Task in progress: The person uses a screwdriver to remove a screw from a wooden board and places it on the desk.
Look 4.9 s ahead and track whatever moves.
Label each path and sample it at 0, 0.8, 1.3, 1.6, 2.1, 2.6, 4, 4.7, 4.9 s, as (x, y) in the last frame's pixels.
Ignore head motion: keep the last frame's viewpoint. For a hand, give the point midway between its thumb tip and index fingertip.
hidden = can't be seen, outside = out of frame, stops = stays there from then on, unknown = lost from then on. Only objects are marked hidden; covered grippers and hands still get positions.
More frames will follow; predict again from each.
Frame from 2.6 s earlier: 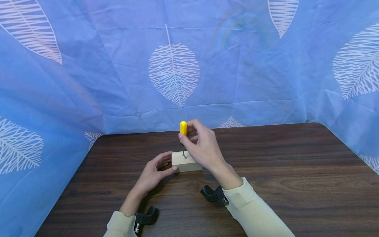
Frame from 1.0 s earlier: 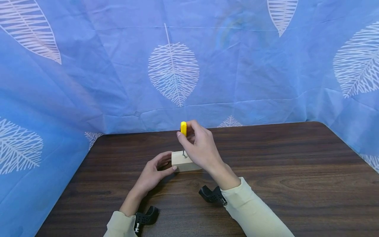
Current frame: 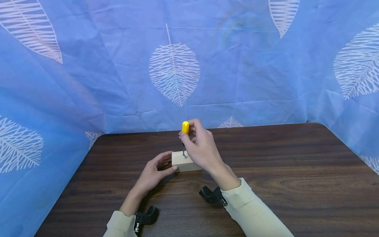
yellow-handled screwdriver: (185, 136) (185, 135) (185, 135) (187, 135) (188, 135) (185, 137) (240, 158) (269, 183) (269, 183)
right hand: (186, 131) (186, 130) (186, 130) (187, 130) (188, 130) (184, 128) (240, 144) (270, 168) (270, 168)

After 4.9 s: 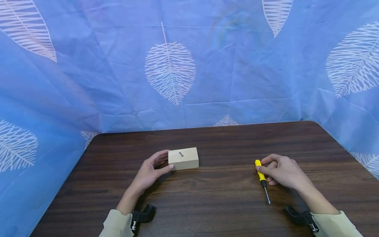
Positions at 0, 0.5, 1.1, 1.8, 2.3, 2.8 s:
small dark screw: (181, 154) (181, 154) (181, 154) (181, 151) (226, 176) hidden
right hand: (264, 165) (235, 153) (185, 152) (185, 149) (223, 167) unknown

